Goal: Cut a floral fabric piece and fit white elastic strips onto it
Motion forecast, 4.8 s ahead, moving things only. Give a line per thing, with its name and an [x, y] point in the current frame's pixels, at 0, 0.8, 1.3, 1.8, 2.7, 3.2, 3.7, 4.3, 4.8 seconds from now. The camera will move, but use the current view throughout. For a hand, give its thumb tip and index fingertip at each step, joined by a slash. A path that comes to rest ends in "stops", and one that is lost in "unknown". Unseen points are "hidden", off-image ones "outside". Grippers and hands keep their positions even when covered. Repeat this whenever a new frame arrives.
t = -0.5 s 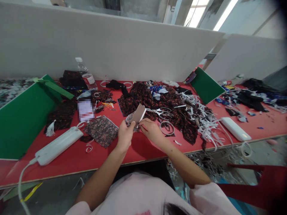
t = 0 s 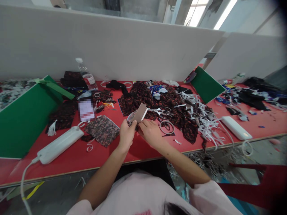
brown card backed with floral fabric: [139, 115] [144, 129] [153, 134] [138, 132] [136, 130] [136, 129] [131, 131] stops
long white backing strip: [144, 114] [193, 114] hidden hidden hidden hidden hidden hidden hidden
right hand: [140, 128]/[140, 128] [198, 115]/[195, 115] [206, 127]/[202, 123] [154, 129]/[151, 129] [142, 139]/[144, 134] [141, 134]/[144, 132] stops

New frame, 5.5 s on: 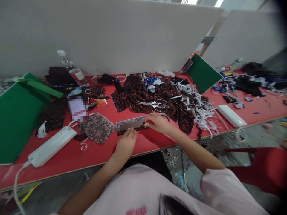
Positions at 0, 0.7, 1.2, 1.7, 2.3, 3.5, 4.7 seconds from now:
coil of white tape: [164, 118] [164, 118] [164, 118] [164, 118] [161, 119] [160, 124] [151, 122]
left hand: [133, 137]/[135, 131] [131, 138]/[136, 131] [136, 135]/[139, 128] [138, 137]/[139, 128] [138, 144]/[138, 131] [146, 127]/[146, 131] [132, 139]/[130, 141]
right hand: [144, 124]/[146, 123] [142, 127]/[144, 127] [148, 120]/[144, 120] [149, 135]/[145, 130] [164, 122]/[163, 122] [164, 128]/[162, 128] [141, 133]/[142, 134]

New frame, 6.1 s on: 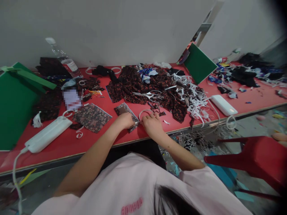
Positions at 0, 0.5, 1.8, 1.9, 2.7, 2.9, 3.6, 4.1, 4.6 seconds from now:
brown card backed with floral fabric: [126, 115] [128, 118] [130, 119] [130, 119] [144, 135] [142, 138] [135, 120] [128, 111] [125, 108]
coil of white tape: [145, 115] [144, 115] [156, 107] stops
short white tape strip: hidden [135, 124] [132, 125] [132, 125] [148, 135] [152, 128] [138, 107] [129, 103] [127, 103]
left hand: [133, 124]/[131, 127] [135, 126]/[135, 125] [128, 121]/[134, 115] [126, 123]/[134, 117] [146, 144]/[141, 134] [142, 124]/[142, 116] [136, 111]/[137, 109] [130, 108]/[133, 108] [131, 110]/[133, 109]
right hand: [143, 121]/[145, 121] [142, 122]/[143, 121] [156, 114]/[154, 112] [151, 118]/[150, 117] [146, 138]/[145, 139] [150, 134]/[152, 136] [141, 111]/[138, 110] [130, 102]/[130, 104] [130, 102]/[130, 103]

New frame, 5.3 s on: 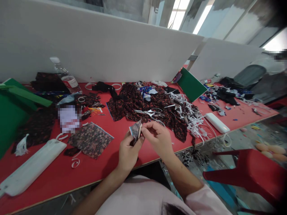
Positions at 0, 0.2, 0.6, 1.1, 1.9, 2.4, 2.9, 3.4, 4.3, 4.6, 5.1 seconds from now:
brown card backed with floral fabric: [136, 135] [136, 135] [137, 136] [138, 136] [138, 138] stops
short white tape strip: [140, 130] [140, 130] [141, 132] [142, 132] [142, 134] stops
left hand: [143, 136]/[142, 129] [143, 136]/[142, 128] [144, 139]/[144, 131] [144, 139]/[143, 132] [145, 141]/[145, 134] [145, 142]/[144, 136] [145, 143]/[144, 135] [145, 143]/[144, 137] [146, 143]/[144, 136] [147, 143]/[146, 139] [146, 142]/[144, 133]
right hand: [143, 129]/[142, 130] [143, 129]/[143, 130] [144, 130]/[144, 132] [145, 129]/[144, 131] [146, 132]/[145, 134] [146, 132]/[146, 134] [147, 133]/[146, 136] [147, 133]/[145, 135] [148, 133]/[147, 136] [148, 133]/[146, 136] [149, 136]/[145, 136]

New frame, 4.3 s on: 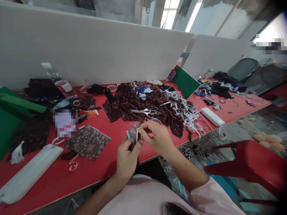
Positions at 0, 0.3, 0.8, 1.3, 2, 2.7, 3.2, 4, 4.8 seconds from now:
brown card backed with floral fabric: [134, 137] [134, 137] [133, 137] [135, 144] [139, 151] [138, 151] [135, 149] stops
short white tape strip: [137, 135] [137, 135] [137, 134] [137, 131] [158, 130] hidden hidden hidden hidden
left hand: [141, 140]/[139, 134] [141, 140]/[141, 137] [141, 140]/[139, 131] [138, 139]/[138, 135] [140, 139]/[140, 136] [139, 140]/[139, 137] [136, 139]/[137, 137] [137, 149]/[141, 144] [137, 150]/[141, 144]
right hand: [141, 131]/[140, 133] [141, 130]/[140, 133] [142, 134]/[139, 134] [146, 131]/[143, 132] [161, 126]/[157, 128] [149, 132]/[148, 135] [141, 132]/[144, 135] [142, 133]/[142, 135] [141, 133]/[141, 134]

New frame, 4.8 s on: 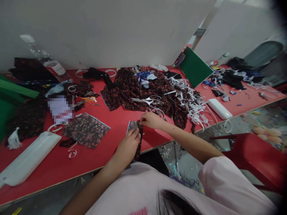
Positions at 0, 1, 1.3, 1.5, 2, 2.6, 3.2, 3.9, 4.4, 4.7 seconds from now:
brown card backed with floral fabric: [135, 137] [133, 142] [134, 142] [134, 142] [134, 142] [135, 144] [135, 146] [133, 131] [128, 126] [131, 131]
left hand: [137, 140]/[142, 135] [131, 126]/[134, 123] [134, 123]/[133, 124] [133, 126]/[132, 126] [132, 130]/[131, 130] [132, 134]/[137, 126] [137, 136]/[136, 132] [132, 139]/[134, 135] [138, 140]/[136, 134] [124, 146]/[129, 145]
right hand: [141, 123]/[142, 124] [140, 135]/[141, 131] [140, 135]/[142, 131] [140, 134]/[142, 130] [140, 137]/[142, 133] [145, 135]/[141, 130] [151, 127]/[145, 126] [150, 124]/[147, 124] [146, 129]/[143, 127] [151, 122]/[149, 122]

